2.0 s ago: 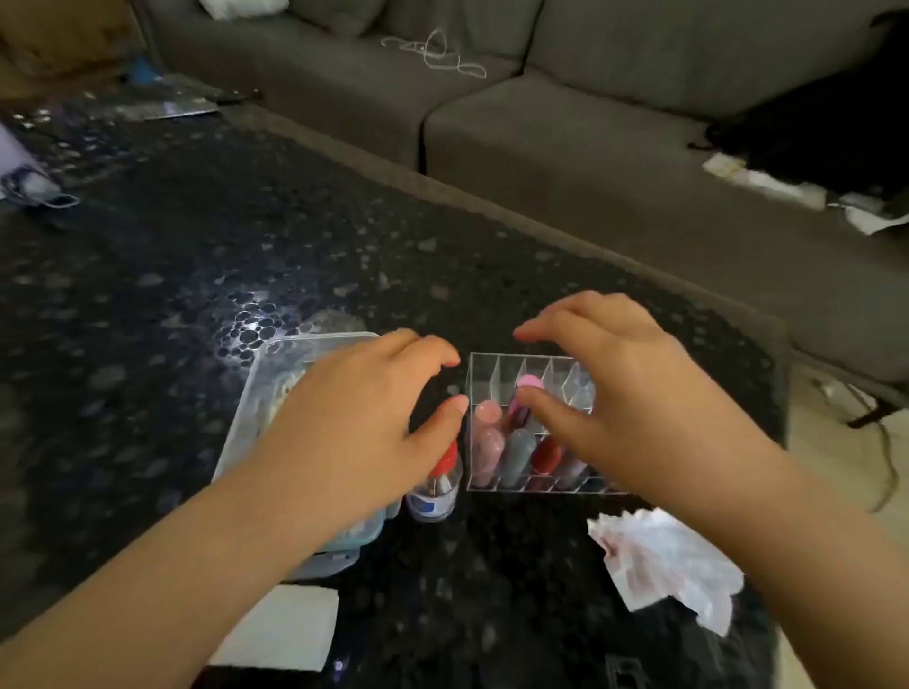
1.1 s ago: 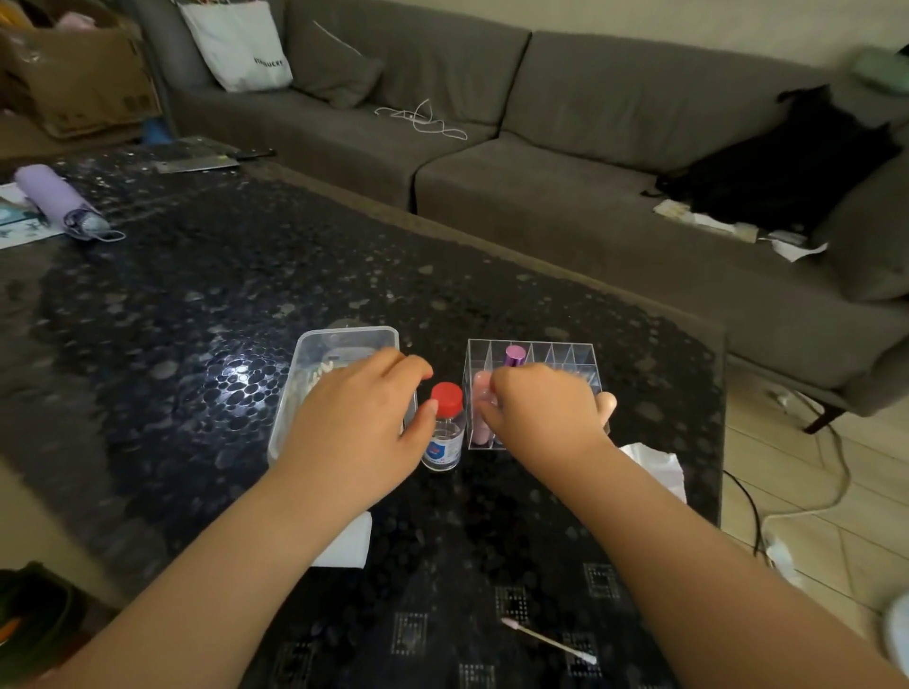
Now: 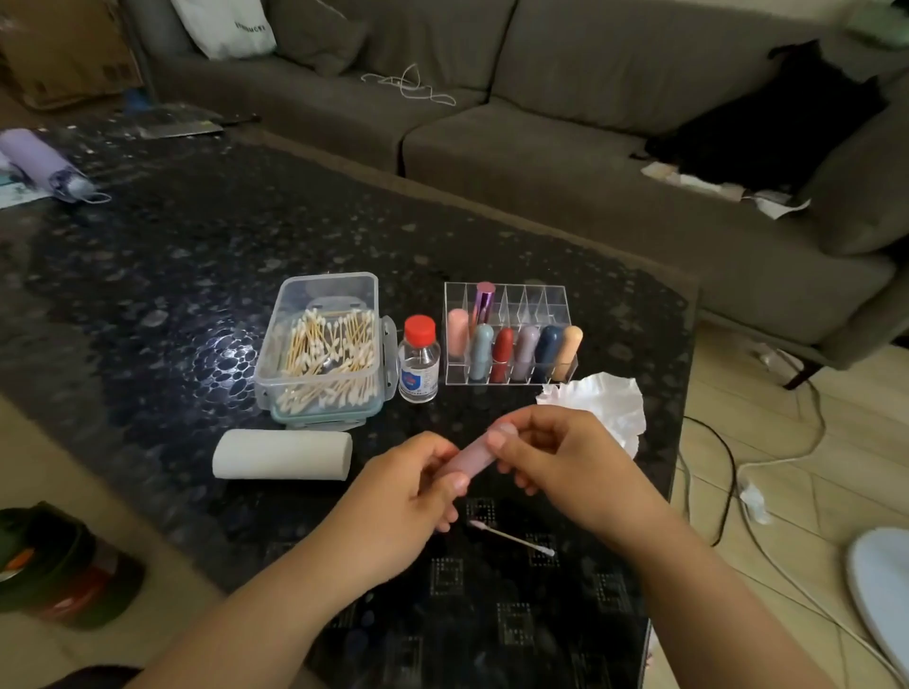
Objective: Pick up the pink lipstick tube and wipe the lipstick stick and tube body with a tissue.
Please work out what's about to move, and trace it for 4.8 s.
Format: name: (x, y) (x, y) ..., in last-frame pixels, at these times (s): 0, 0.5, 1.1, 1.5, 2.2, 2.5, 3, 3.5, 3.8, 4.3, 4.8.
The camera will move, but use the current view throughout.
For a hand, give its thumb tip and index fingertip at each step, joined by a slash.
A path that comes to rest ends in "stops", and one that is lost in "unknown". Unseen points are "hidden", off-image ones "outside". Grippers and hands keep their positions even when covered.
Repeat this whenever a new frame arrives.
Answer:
pink lipstick tube: (460, 466) (450, 437) (446, 416) (457, 424) (459, 424) (463, 424) (470, 425) (465, 413) (464, 410) (498, 397) (509, 399)
pink lipstick cap: (493, 443) (535, 379) (485, 436) (480, 505) stops
stained white tissue: (604, 405) (604, 405) (604, 405) (604, 405) (604, 405) (604, 405) (604, 405) (604, 405) (582, 397) (563, 411) (530, 413)
left hand: (465, 467)/(471, 465) (439, 445)/(448, 454) (445, 432)/(451, 419) (465, 446)/(464, 428) (469, 430)/(459, 424) (474, 429)/(469, 438) (469, 436)/(474, 443) (469, 436)/(478, 430) (472, 436)/(477, 419) (512, 423)/(518, 414) (520, 418)/(528, 406)
right hand: (486, 435)/(482, 441) (540, 361)/(531, 371) (484, 434)/(489, 394) (485, 405)/(464, 388) (480, 396)/(461, 397) (474, 392)/(461, 403) (483, 397)/(466, 401) (477, 417)/(476, 388) (551, 402)/(550, 375) (588, 394)/(583, 408) (544, 388)/(503, 408)

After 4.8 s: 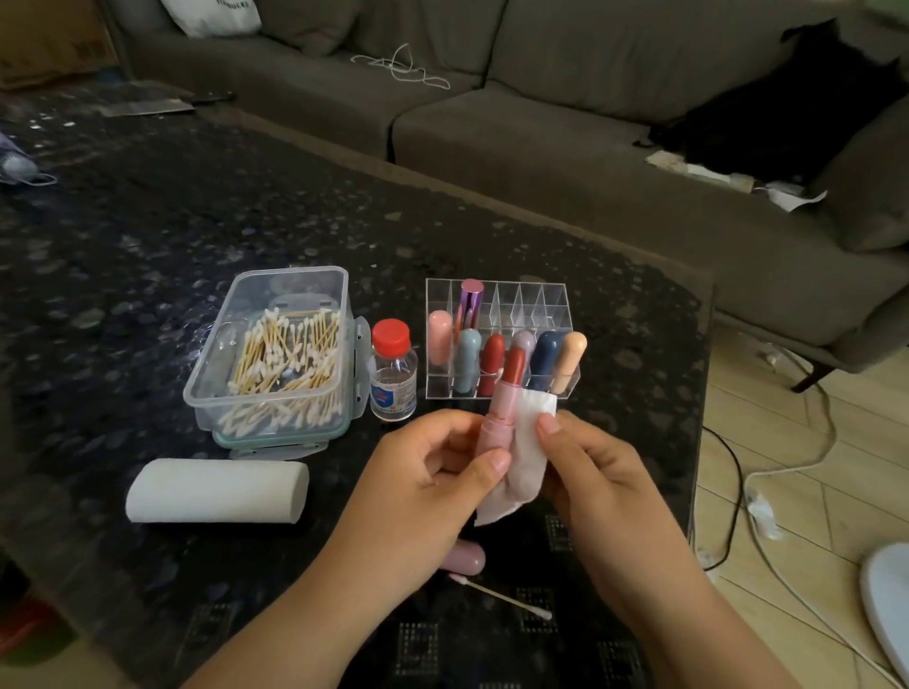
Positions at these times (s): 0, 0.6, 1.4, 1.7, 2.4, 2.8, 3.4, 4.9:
pink lipstick tube: (498, 422) (518, 442) (507, 442) (519, 446) (514, 434) (516, 436) (507, 439) (494, 427)
stained white tissue: (523, 452) (533, 465) (523, 465) (533, 465) (525, 460) (529, 461) (520, 460) (518, 478)
left hand: (510, 455)/(521, 438) (527, 471)/(538, 455) (523, 472)/(501, 452) (513, 445)/(536, 467) (516, 449)/(523, 449) (516, 448)/(521, 452) (509, 425)/(518, 463) (502, 463)/(511, 449)
right hand: (541, 416)/(490, 438) (537, 414)/(493, 406) (536, 411)/(493, 426) (538, 397)/(496, 439) (539, 410)/(497, 432) (544, 406)/(503, 432) (528, 410)/(490, 435) (513, 426)/(497, 455)

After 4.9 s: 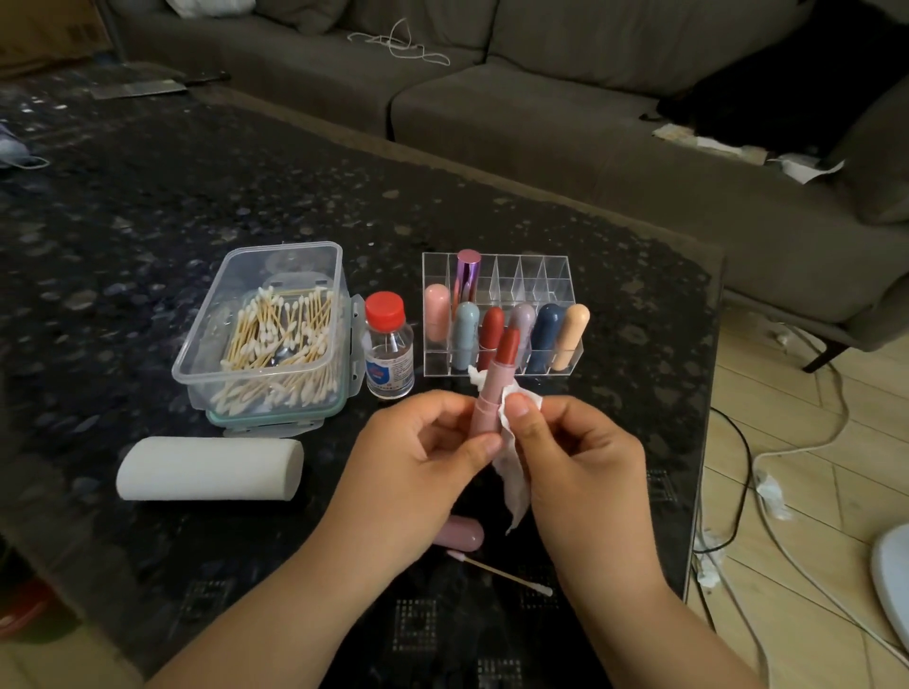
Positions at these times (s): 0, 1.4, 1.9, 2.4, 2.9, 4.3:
pink lipstick tube: (490, 398) (459, 415) stops
pink lipstick cap: (459, 533) (459, 533) (453, 529) (415, 503) (465, 507) (479, 498)
stained white tissue: (514, 448) (540, 420) (543, 434) (517, 561) (506, 551) (520, 536)
left hand: (500, 437)/(509, 422) (462, 439)/(441, 396) (464, 536)/(488, 486) (415, 499)/(444, 464) (456, 504)/(490, 506) (501, 531)/(488, 501)
right hand: (511, 397)/(495, 427) (531, 446)/(529, 453) (546, 463)/(533, 462) (499, 487)/(487, 486) (480, 500)/(484, 495) (496, 482)/(540, 445)

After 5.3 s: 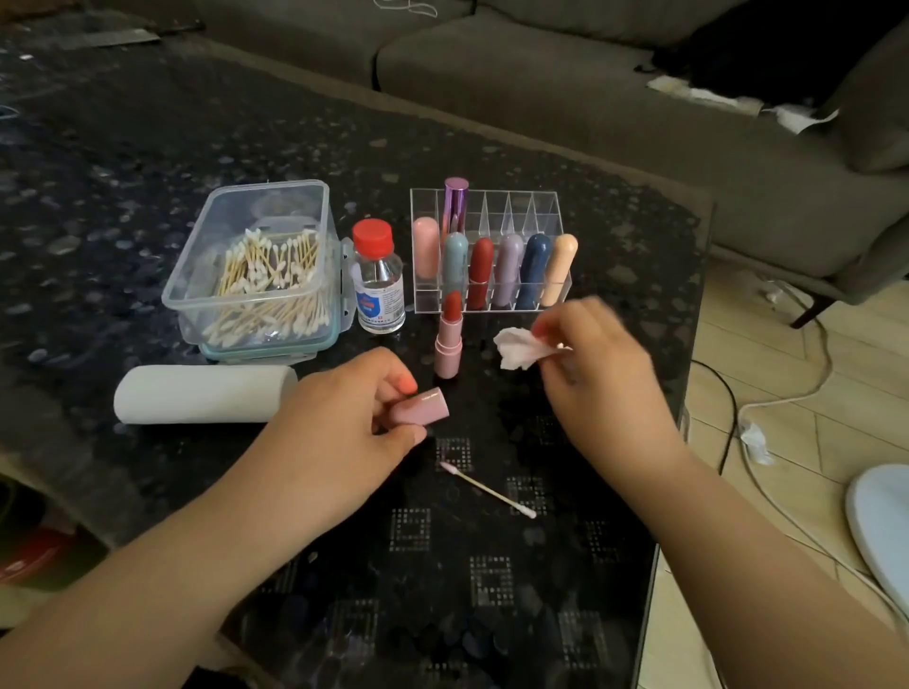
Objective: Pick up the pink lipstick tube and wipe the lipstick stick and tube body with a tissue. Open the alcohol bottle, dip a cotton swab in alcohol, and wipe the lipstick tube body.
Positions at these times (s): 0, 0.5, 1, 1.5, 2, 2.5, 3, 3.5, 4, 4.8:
pink lipstick cap: (419, 409) (403, 398) stops
cotton swab: (489, 490) (459, 473) (507, 377) (529, 309) (519, 323) (438, 219) (269, 136) (434, 133) (390, 142) (322, 338)
small clear alcohol bottle: (378, 291) (378, 291) (378, 291) (376, 285) (362, 249) (319, 367) (236, 444) (362, 341) (340, 339) (155, 296)
red bottle cap: (372, 237) (372, 237) (372, 237) (372, 238) (356, 193) (378, 264) (226, 264) (406, 180) (366, 205) (315, 369)
left hand: (427, 422)/(425, 401) (408, 404)/(418, 373) (410, 375)/(399, 340) (404, 282)/(364, 249) (401, 251)/(359, 214) (411, 389)/(374, 330) (289, 441)/(315, 350) (419, 352)/(417, 279) (394, 340)/(380, 281) (202, 297)/(174, 253)
right hand: (547, 360)/(533, 332) (431, 468)/(457, 457) (494, 384)/(501, 393) (510, 332)/(513, 325) (502, 315)/(510, 318) (283, 270)/(406, 300) (193, 319)/(200, 246) (303, 246)/(425, 239) (320, 247)/(382, 234) (310, 393)/(336, 357)

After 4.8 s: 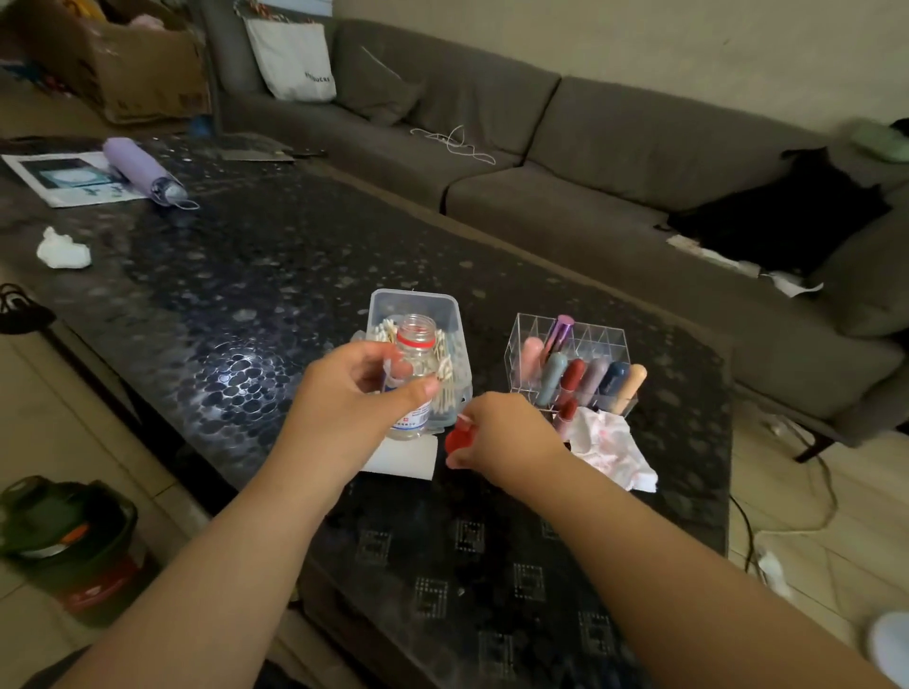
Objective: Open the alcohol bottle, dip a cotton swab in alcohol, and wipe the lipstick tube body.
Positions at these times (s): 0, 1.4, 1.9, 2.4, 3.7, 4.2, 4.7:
cotton swab: (466, 419) (618, 382) (619, 392) (602, 399) (629, 376) (629, 392) (646, 382)
small clear alcohol bottle: (409, 381) (547, 398) (550, 398) (546, 403) (526, 392) (502, 403) (506, 381)
red bottle cap: (457, 442) hidden hidden hidden hidden (493, 467) (493, 467)
left hand: (435, 385)/(420, 354) (563, 427)/(560, 366) (567, 426)/(559, 370) (546, 436)/(543, 375) (545, 393)/(532, 373) (515, 399)/(491, 364) (576, 429)/(553, 396)
right hand: (447, 460)/(464, 434) (619, 367)/(589, 388) (608, 391)/(628, 392) (606, 406)/(613, 399) (643, 383)/(639, 383) (652, 395)/(638, 396) (657, 386)/(654, 401)

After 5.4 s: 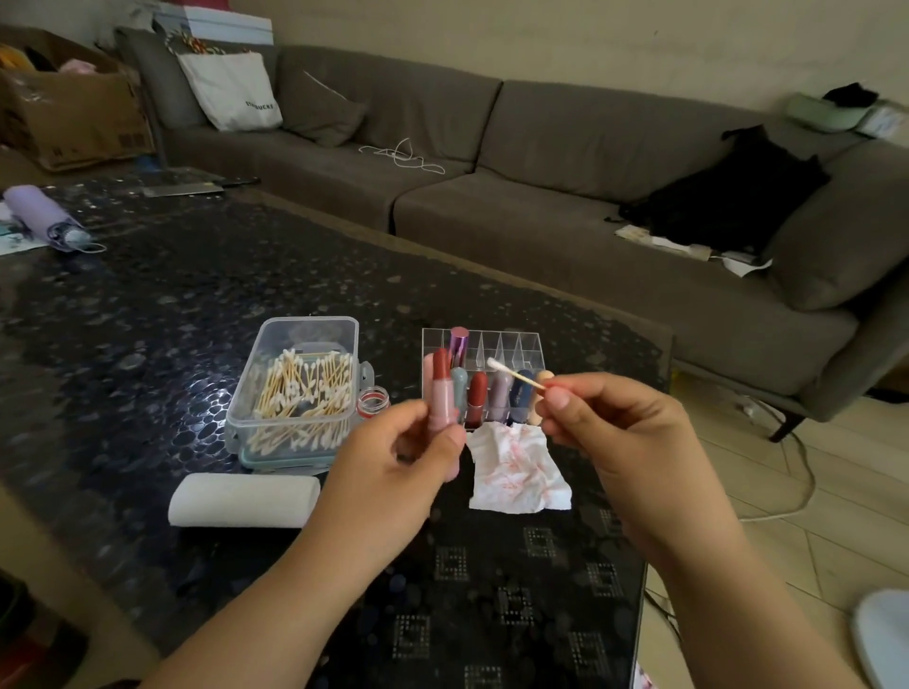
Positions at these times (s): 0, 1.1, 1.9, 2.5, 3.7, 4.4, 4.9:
pink lipstick tube: (442, 403) (430, 411) stops
cotton swab: (528, 381) (503, 388) (505, 387) stops
left hand: (461, 424)/(469, 420) (440, 438)/(452, 418) (439, 404)/(469, 428) (432, 432)/(443, 417) (424, 394)/(467, 418) (433, 427)/(435, 446) (434, 429)/(439, 438)
right hand: (549, 398)/(531, 386) (505, 391)/(494, 389) (506, 390)/(499, 383) (506, 388)/(495, 383) (507, 383)/(497, 384) (508, 384)/(495, 394) (510, 382)/(499, 384)

